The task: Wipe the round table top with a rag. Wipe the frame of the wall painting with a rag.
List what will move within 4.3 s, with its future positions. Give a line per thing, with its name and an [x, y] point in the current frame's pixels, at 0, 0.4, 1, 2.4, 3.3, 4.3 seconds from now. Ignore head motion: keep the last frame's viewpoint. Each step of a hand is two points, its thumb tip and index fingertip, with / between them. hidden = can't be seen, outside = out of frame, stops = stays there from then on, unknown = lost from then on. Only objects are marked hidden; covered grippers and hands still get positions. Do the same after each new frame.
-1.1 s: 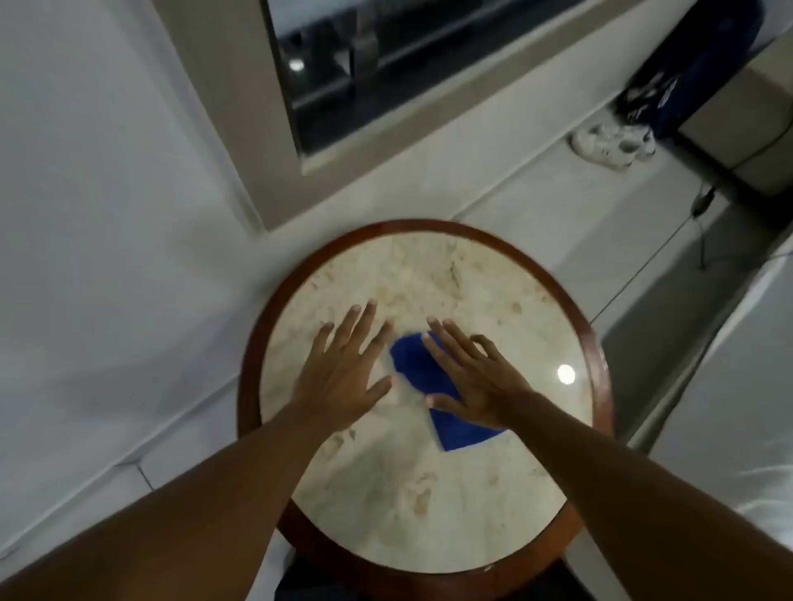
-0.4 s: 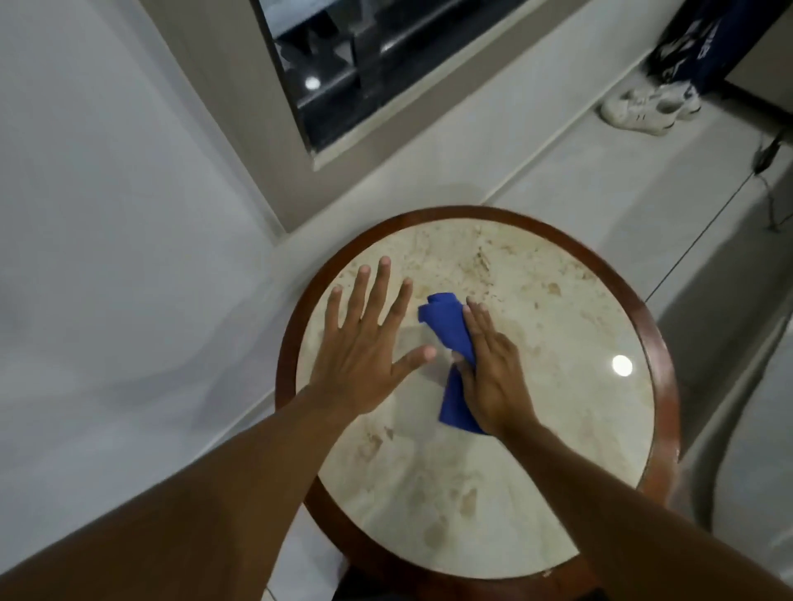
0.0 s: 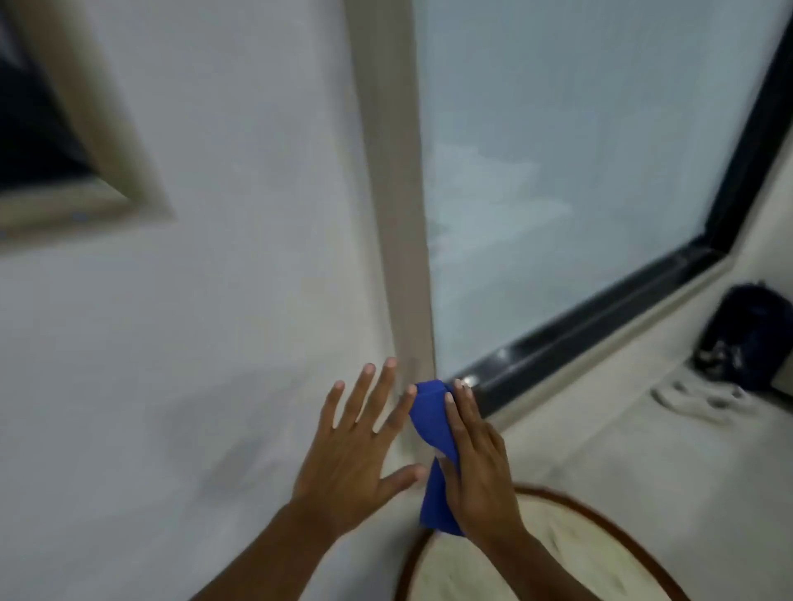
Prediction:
blue rag: [440, 452] outside outside outside outside outside
left hand: [418, 453]/[402, 374] outside outside outside outside outside
right hand: [428, 435]/[437, 381] outside outside outside outside outside

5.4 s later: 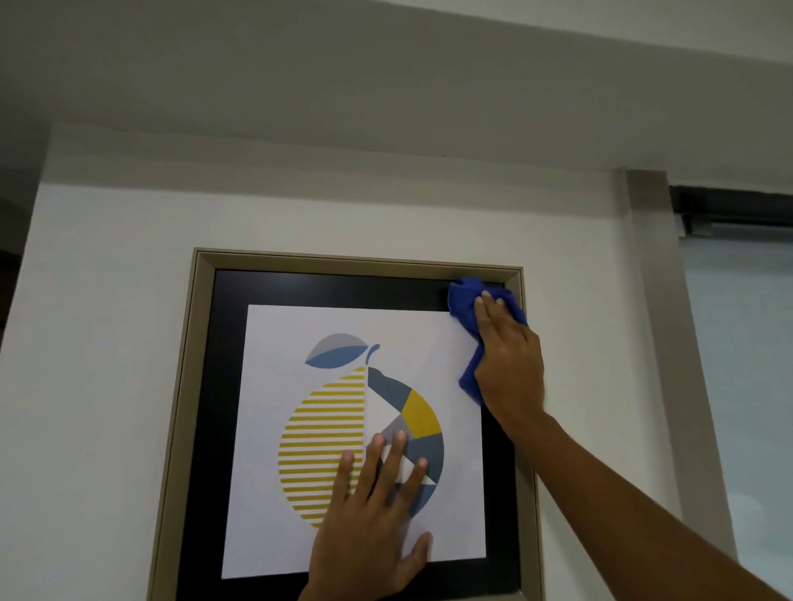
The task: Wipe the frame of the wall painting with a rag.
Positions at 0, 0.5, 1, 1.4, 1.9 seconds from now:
blue rag: [480, 332] [500, 568] [486, 341] [492, 543] outside
left hand: [428, 535]/[415, 458] [424, 529]/[414, 454] [428, 528]/[415, 454] [446, 537]/[426, 458] outside
right hand: [490, 354]/[494, 311] [498, 552]/[507, 504] [490, 372]/[502, 327] [494, 562]/[503, 507] outside

